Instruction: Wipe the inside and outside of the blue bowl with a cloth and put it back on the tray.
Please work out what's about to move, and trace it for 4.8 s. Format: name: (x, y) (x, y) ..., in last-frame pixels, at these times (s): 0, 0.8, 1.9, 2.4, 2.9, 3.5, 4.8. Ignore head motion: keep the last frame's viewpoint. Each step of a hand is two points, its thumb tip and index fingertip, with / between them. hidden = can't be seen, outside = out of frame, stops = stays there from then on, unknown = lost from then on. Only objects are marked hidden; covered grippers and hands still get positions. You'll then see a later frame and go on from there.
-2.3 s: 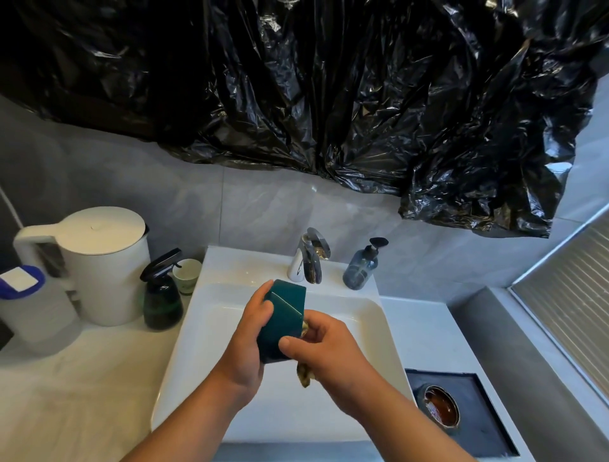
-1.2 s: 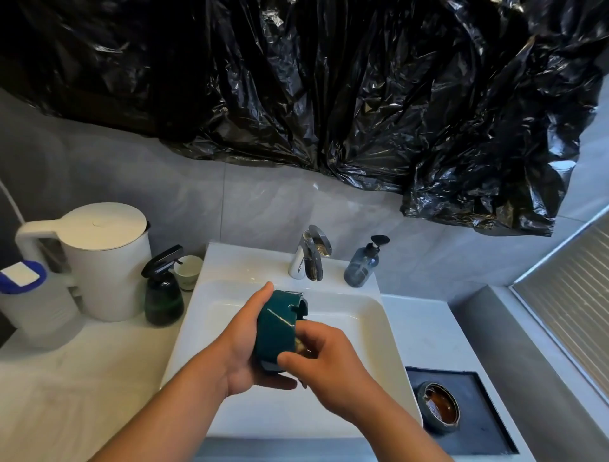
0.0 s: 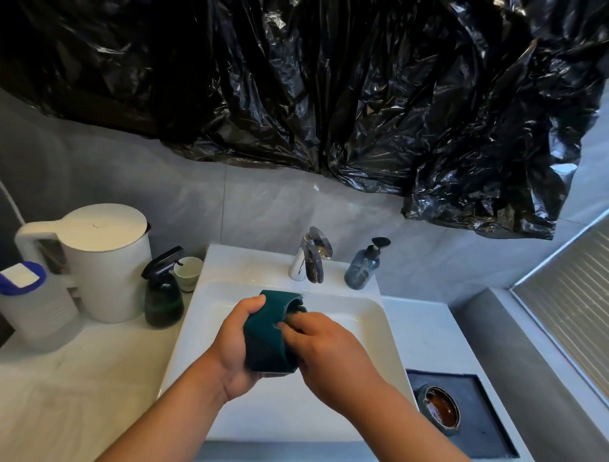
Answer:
yellow-green checkered cloth: hidden hidden (299, 371) (311, 338) (304, 338) (317, 333) (313, 312)
left hand: (260, 299)/(291, 309) (260, 301)/(289, 313) (268, 308)/(291, 322) (268, 317)/(281, 305) (279, 305)/(290, 303) (276, 305)/(289, 303) (271, 299)/(284, 299)
right hand: (294, 355)/(276, 333) (282, 337)/(274, 325) (281, 349)/(280, 358) (327, 333)/(316, 333) (311, 329)/(306, 303) (318, 296)/(326, 313) (324, 294)/(313, 308)

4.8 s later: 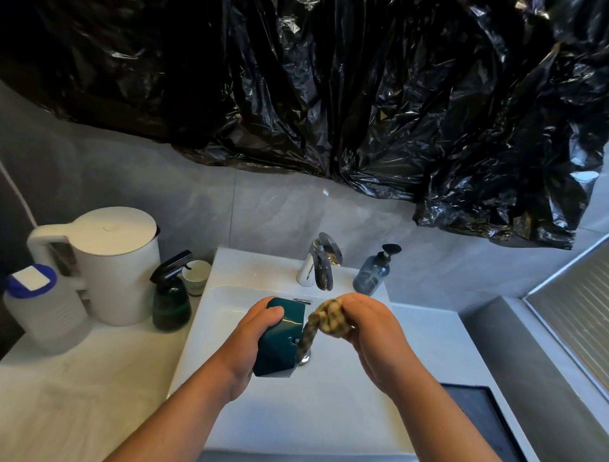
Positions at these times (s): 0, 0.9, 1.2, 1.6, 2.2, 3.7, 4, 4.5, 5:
teal faceted ceramic bowl: (280, 337) (286, 343) (283, 343) (282, 344) (281, 333) (269, 338) (267, 334) (270, 337) (264, 337)
yellow-green checkered cloth: (324, 323) (321, 324) (308, 371) (304, 326) (304, 347) (304, 335) (298, 332) (285, 337) (286, 339)
left hand: (281, 308)/(294, 308) (299, 315)/(305, 311) (289, 310)/(303, 316) (284, 307)/(299, 319) (278, 293)/(291, 294) (268, 297)/(284, 307) (266, 294)/(291, 308) (274, 295)/(302, 313) (270, 292)/(296, 305)
right hand: (336, 304)/(324, 319) (320, 264)/(322, 265) (299, 301)/(304, 290) (322, 324)/(289, 306) (314, 309)/(313, 284) (322, 289)/(320, 265) (322, 319)/(303, 299) (291, 325)/(285, 290) (307, 314)/(284, 307)

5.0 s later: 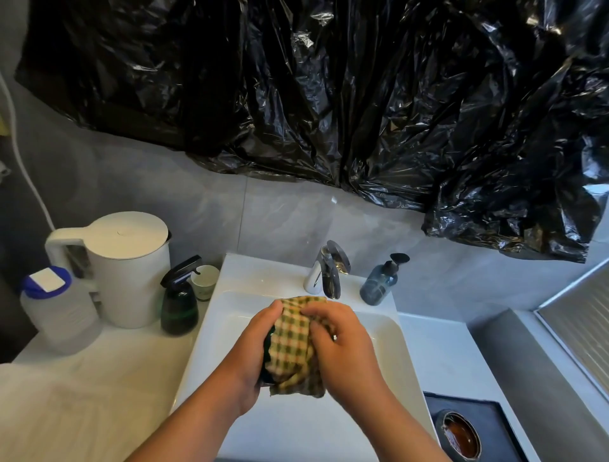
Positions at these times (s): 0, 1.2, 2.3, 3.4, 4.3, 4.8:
teal faceted ceramic bowl: (272, 345) (276, 347) (298, 328) (289, 343) (287, 341) (283, 339)
yellow-green checkered cloth: (295, 347) (287, 341) (308, 346) (305, 354) (302, 341) (297, 350)
left hand: (279, 300)/(305, 313) (280, 301)/(314, 312) (306, 320)/(306, 304) (300, 320)/(311, 287) (299, 303)/(304, 282) (291, 298)/(324, 315)
right hand: (315, 322)/(294, 315) (281, 346)/(286, 296) (303, 340)/(313, 295) (303, 335)/(299, 297) (302, 318)/(294, 295) (282, 369)/(290, 307)

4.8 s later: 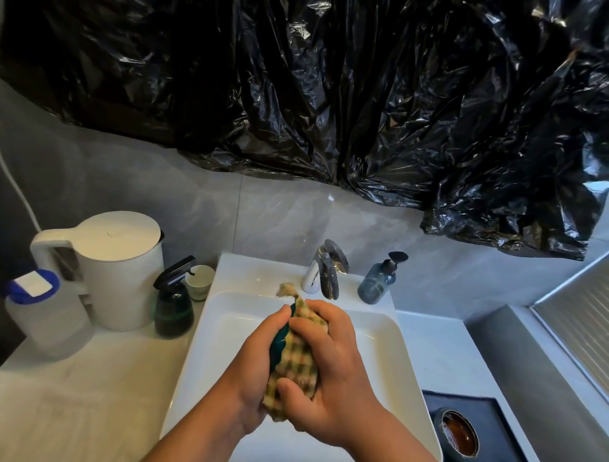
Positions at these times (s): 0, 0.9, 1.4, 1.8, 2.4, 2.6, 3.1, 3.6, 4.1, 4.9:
teal faceted ceramic bowl: (281, 347) (284, 343) (289, 349) (278, 332) (277, 327) (274, 326) (289, 335) (295, 332) (308, 329) (296, 328)
yellow-green checkered cloth: (296, 358) (298, 359) (307, 361) (290, 349) (288, 359) (293, 347) (313, 357) (326, 349) (328, 367) (315, 332)
left hand: (289, 303)/(324, 320) (291, 308)/(321, 327) (297, 305)/(309, 306) (270, 300)/(306, 313) (267, 307)/(302, 309) (263, 304)/(309, 313) (283, 303)/(304, 321) (306, 329)/(321, 327) (308, 340)/(321, 318) (296, 319)/(324, 320)
right hand: (280, 378)/(288, 313) (285, 359)/(293, 307) (314, 306)/(279, 313) (274, 359)/(297, 291) (283, 330)/(287, 302) (281, 347)/(300, 297) (315, 308)/(313, 301) (326, 321)/(325, 295) (345, 289)/(310, 311) (306, 322)/(310, 302)

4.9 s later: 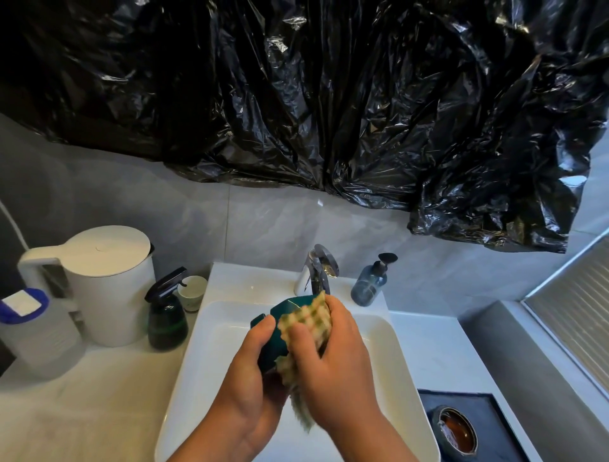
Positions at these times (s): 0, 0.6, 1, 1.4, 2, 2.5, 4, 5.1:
teal faceted ceramic bowl: (284, 332) (301, 334) (284, 329) (293, 338) (291, 339) (284, 337) (287, 339) (303, 351)
yellow-green checkered cloth: (303, 335) (324, 364) (304, 339) (315, 367) (308, 361) (312, 352) (312, 372) (321, 377)
left hand: (283, 323)/(312, 323) (306, 337)/(291, 312) (271, 300)/(289, 315) (269, 309)/(301, 319) (274, 310)/(287, 321) (282, 327)/(287, 319) (280, 326)/(292, 321) (311, 342)/(315, 304)
right hand: (293, 326)/(299, 307) (344, 307)/(318, 317) (277, 339)/(321, 286) (323, 299)/(309, 314) (314, 308)/(313, 309) (320, 297)/(306, 311) (325, 299)/(309, 310) (331, 314)/(313, 321)

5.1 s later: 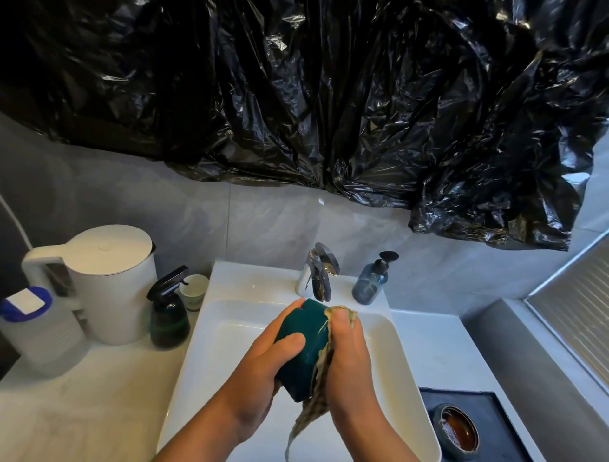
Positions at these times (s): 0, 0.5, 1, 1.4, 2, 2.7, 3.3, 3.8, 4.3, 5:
teal faceted ceramic bowl: (303, 348) (266, 339) (268, 329) (264, 326) (279, 347) (257, 328) (270, 367) (257, 336) (271, 343) (262, 336)
yellow-green checkered cloth: (321, 373) (274, 343) (272, 360) (271, 361) (296, 362) (268, 374) (278, 328) (267, 361) (283, 371) (277, 351)
left hand: (311, 338)/(315, 302) (264, 311)/(299, 314) (260, 308)/(286, 301) (249, 305)/(269, 293) (279, 325)/(289, 297) (248, 308)/(258, 293) (265, 323)/(297, 322) (247, 309)/(275, 309) (261, 311)/(279, 297) (262, 294)/(293, 296)
right hand: (331, 311)/(313, 318) (270, 350)/(295, 289) (264, 332)/(289, 288) (256, 368)/(277, 305) (303, 300)/(299, 282) (282, 341)/(267, 316) (289, 317)/(277, 287) (266, 367)/(269, 312) (278, 327)/(281, 288) (274, 292)/(273, 272)

